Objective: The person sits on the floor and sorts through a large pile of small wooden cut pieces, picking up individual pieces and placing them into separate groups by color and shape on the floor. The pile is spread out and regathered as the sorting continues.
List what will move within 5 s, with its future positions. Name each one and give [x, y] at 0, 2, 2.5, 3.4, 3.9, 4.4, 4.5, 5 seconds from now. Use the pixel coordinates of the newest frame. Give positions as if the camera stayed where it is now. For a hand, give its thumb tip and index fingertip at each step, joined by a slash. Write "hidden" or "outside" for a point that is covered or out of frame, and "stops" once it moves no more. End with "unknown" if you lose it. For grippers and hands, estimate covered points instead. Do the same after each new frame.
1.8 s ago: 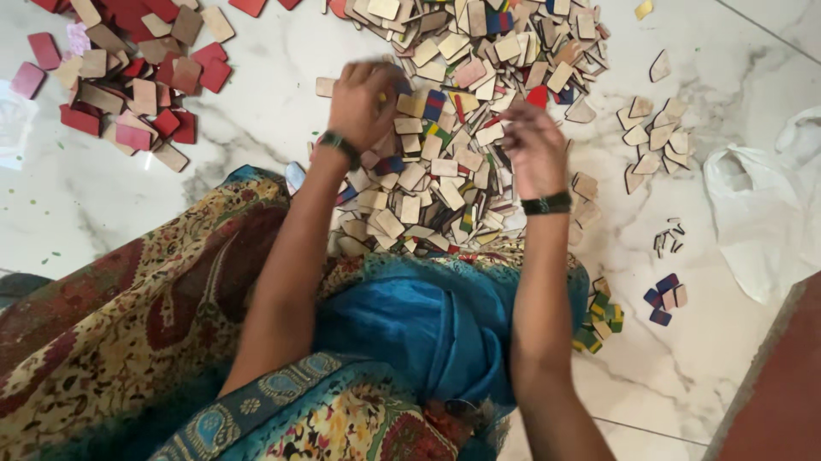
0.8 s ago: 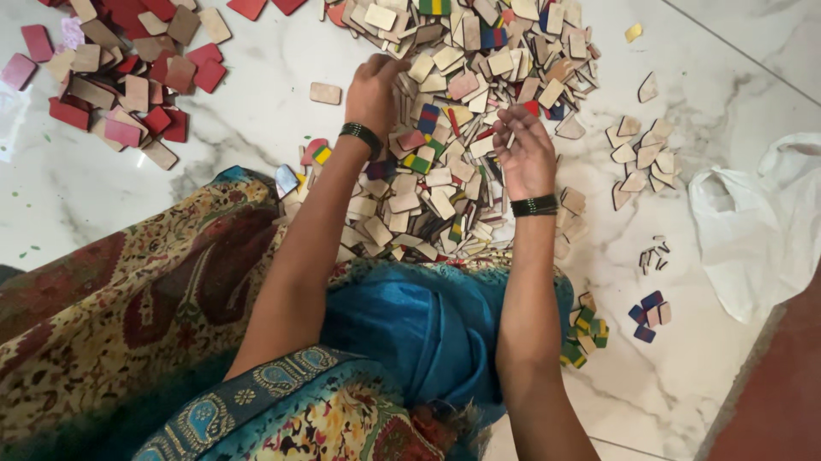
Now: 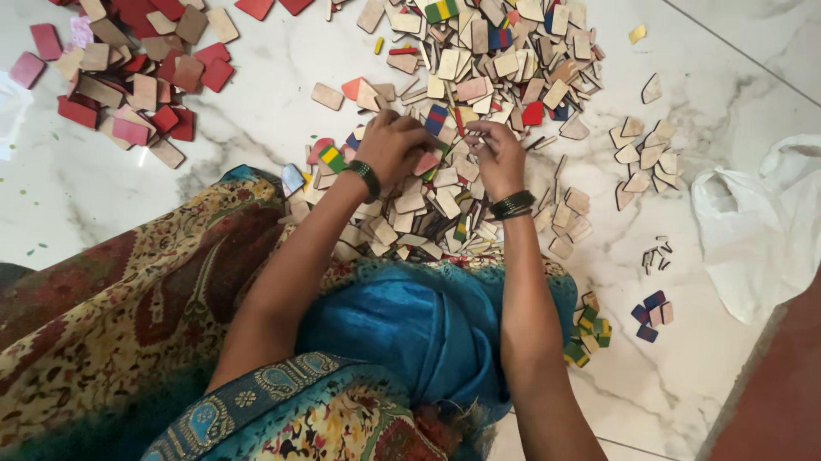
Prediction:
small thin wooden sticks: [480, 140] [481, 145] [485, 139] [486, 136] [453, 141] [554, 194] [573, 204] [658, 250]
left hand: [418, 157]/[434, 145] [405, 127]/[407, 126] [355, 36]/[377, 22] [386, 63]/[386, 55] [397, 86]/[401, 79] [552, 213]/[577, 197] [557, 230]/[581, 217] [464, 150]/[469, 142]
right hand: [483, 147]/[475, 127] [491, 147]/[479, 134] [493, 143]/[480, 131] [492, 140]/[480, 129] [467, 136]/[455, 122] [616, 168]/[600, 142] [649, 212]/[636, 182] [682, 237]/[665, 208]

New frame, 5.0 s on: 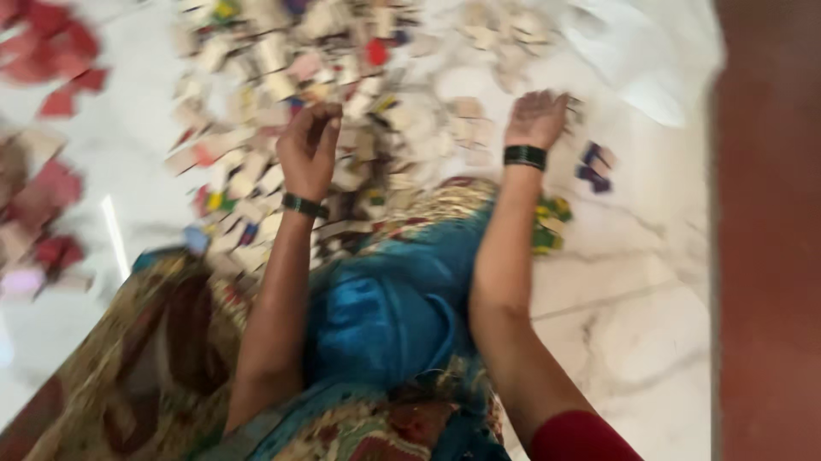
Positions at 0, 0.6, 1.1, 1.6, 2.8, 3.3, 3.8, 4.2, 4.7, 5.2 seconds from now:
pile of mixed wooden pieces: [295, 128] [300, 118] [319, 115] [312, 118] [324, 127] [307, 139] stops
left hand: [330, 121]/[331, 112] [215, 123]/[176, 95] [250, 128]/[232, 118] [244, 117]/[242, 108] [310, 101]/[313, 116] [302, 196]/[312, 180] [208, 160]/[208, 146] [209, 168]/[200, 162] [250, 152]/[239, 145] [255, 149]/[251, 145]
right hand: [577, 84]/[552, 66] [401, 80]/[402, 68] [377, 92]/[392, 66] [393, 85]/[393, 77] [348, 101]/[341, 109] [332, 127]/[313, 146] [416, 85]/[403, 81] [361, 121]/[355, 116] [344, 127]/[344, 122] [339, 119]/[345, 116]

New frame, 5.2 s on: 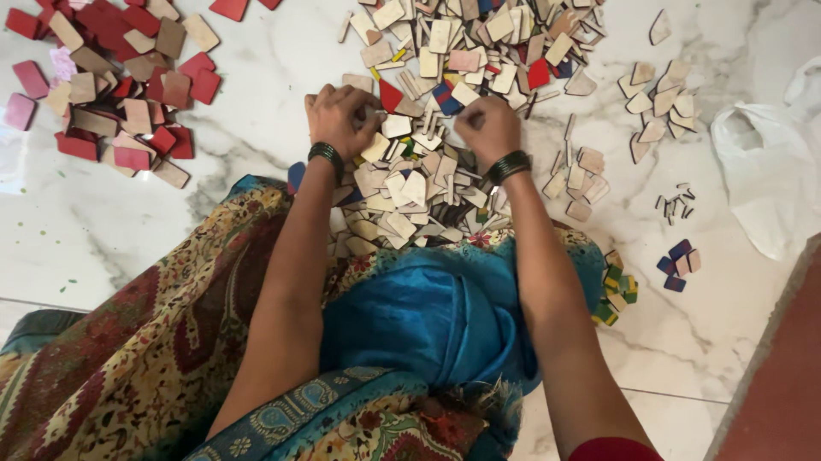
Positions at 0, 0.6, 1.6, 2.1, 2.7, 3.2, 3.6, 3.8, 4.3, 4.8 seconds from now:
thin wooden sliver: hidden [491, 106] [502, 103] [499, 120] [488, 130] [488, 131] [491, 129] [527, 107] [667, 190] hidden
left hand: [376, 115]/[374, 110] [380, 119]/[371, 113] [383, 102]/[378, 94] [460, 176]/[459, 155] [447, 189]/[463, 177] stops
right hand: [462, 119]/[469, 119] [506, 115]/[490, 110] [512, 113]/[500, 106] [513, 119]/[500, 113] [498, 123]/[481, 120] [495, 126]/[480, 118] [506, 124]/[489, 116] [539, 110]/[527, 93] [711, 215]/[692, 182] [568, 85]/[595, 57]

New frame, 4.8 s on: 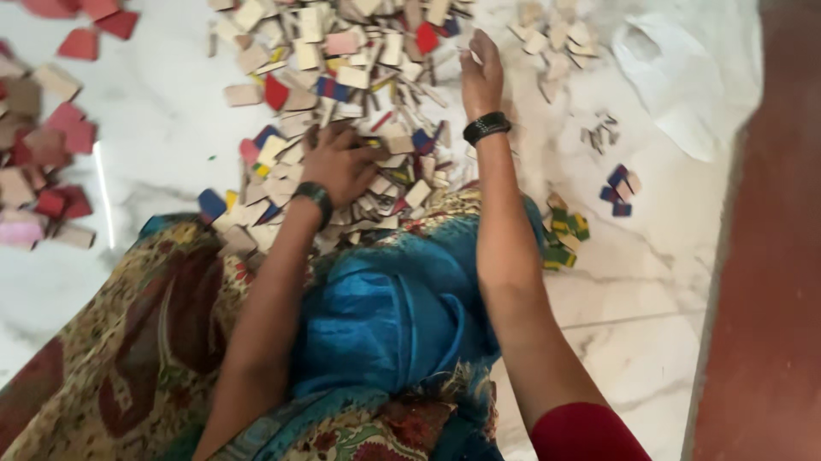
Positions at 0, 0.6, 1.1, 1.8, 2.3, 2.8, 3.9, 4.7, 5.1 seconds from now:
left hand: [374, 170]/[382, 158] [379, 170]/[378, 159] [379, 169]/[387, 158] [380, 168]/[388, 158] [374, 160]/[370, 142] [381, 161]/[372, 124] [383, 163]/[380, 149] [360, 107]/[360, 77] [354, 115]/[359, 96]
right hand: [462, 42]/[480, 8] [373, 126]/[337, 117] [448, 76]/[424, 55] [429, 86]/[408, 84] [410, 113]/[389, 119] [424, 92]/[400, 88] [429, 90]/[405, 93] [427, 63]/[432, 58] [528, 33]/[540, 27]

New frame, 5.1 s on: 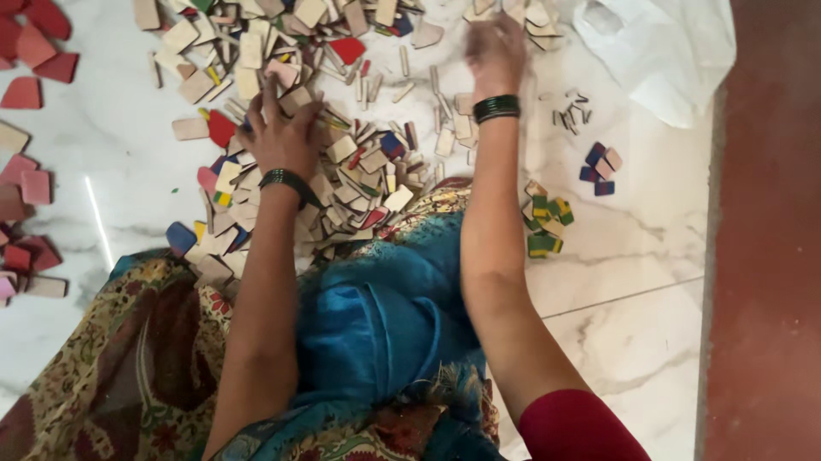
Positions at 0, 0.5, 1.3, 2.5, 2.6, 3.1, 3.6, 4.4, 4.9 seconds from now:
pile of mixed wooden pieces: [293, 134] [292, 132] [308, 135] [304, 122] [303, 119] [305, 121] [307, 124] [306, 130] [298, 142]
red shield-shaped wooden piece: [346, 50] [346, 50] [344, 109] [342, 113] [342, 113] [347, 119] [352, 125] [351, 130] hidden
thin dark wooden stick: hidden hidden hidden hidden hidden hidden hidden [352, 96] [574, 77]
left hand: [319, 124]/[321, 104] [319, 133]/[327, 114] [322, 135]/[318, 127] [340, 172]/[333, 163] [340, 165]/[333, 150] [383, 138]/[377, 96] [338, 124]/[340, 112] [354, 154]/[341, 125] [358, 139]/[346, 123]
right hand: [483, 18]/[495, 10] [488, 19]/[541, 0] [382, 76]/[366, 86] [393, 88]/[370, 76] [384, 88]/[360, 72] [400, 70]/[382, 72] [394, 77]/[374, 73] [364, 96]/[372, 85] [611, 65]/[587, 53]

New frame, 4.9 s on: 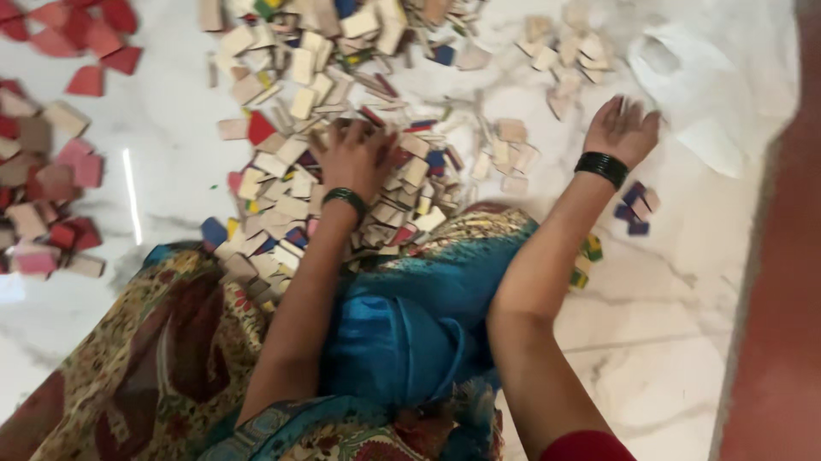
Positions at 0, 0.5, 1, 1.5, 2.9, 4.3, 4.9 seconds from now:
pile of mixed wooden pieces: [336, 147] [336, 147] [350, 143] [346, 147] [358, 147] [358, 139] [358, 138]
left hand: [395, 152]/[385, 135] [403, 152]/[389, 140] [330, 154]/[330, 143] [314, 167]/[309, 164] [337, 128]/[332, 100] [382, 172]/[395, 162] [381, 121]/[371, 79]
right hand: [666, 103]/[641, 88] [477, 73]/[491, 44] [443, 116]/[432, 101] [403, 129]/[384, 118] [451, 96]/[426, 75] [452, 62]/[444, 53] [445, 91]/[429, 94]

